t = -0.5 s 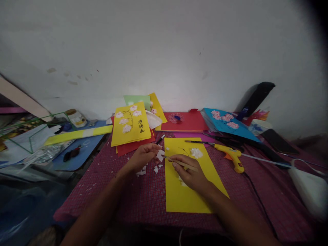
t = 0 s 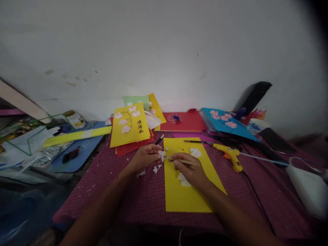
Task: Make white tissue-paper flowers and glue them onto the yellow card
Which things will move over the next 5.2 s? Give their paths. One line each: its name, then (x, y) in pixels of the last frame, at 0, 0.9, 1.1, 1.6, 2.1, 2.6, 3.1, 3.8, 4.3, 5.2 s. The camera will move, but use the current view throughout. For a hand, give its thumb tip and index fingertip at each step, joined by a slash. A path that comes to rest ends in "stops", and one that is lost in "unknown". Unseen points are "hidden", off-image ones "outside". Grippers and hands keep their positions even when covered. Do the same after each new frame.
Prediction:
thin wooden stick: (181, 161) (185, 163) (186, 161) (191, 151) (190, 153) (188, 154) (188, 154) (184, 158) stops
white tissue-paper piece: (162, 155) (168, 163) (168, 163) (159, 151) (158, 152) (158, 152) (158, 152) (158, 152) (158, 152) hidden
white tissue-paper piece: hidden (144, 154) (144, 154) (144, 154) (144, 154) (144, 154) (146, 155) (148, 155) (148, 157) (169, 161)
left hand: (162, 157)/(161, 151) (168, 165)/(169, 159) (167, 165)/(169, 160) (160, 154)/(161, 153) (157, 149)/(161, 145) (143, 155)/(139, 157) (143, 156)/(146, 151) (148, 151)/(152, 148) (148, 156)/(154, 151) (168, 168)/(170, 153)
right hand: (175, 162)/(171, 160) (175, 162)/(174, 169) (175, 160)/(174, 166) (186, 151)/(185, 156) (183, 152)/(183, 156) (181, 154)/(181, 157) (180, 154)/(180, 156) (177, 158)/(175, 158) (177, 159)/(175, 158) (176, 161)/(177, 159)

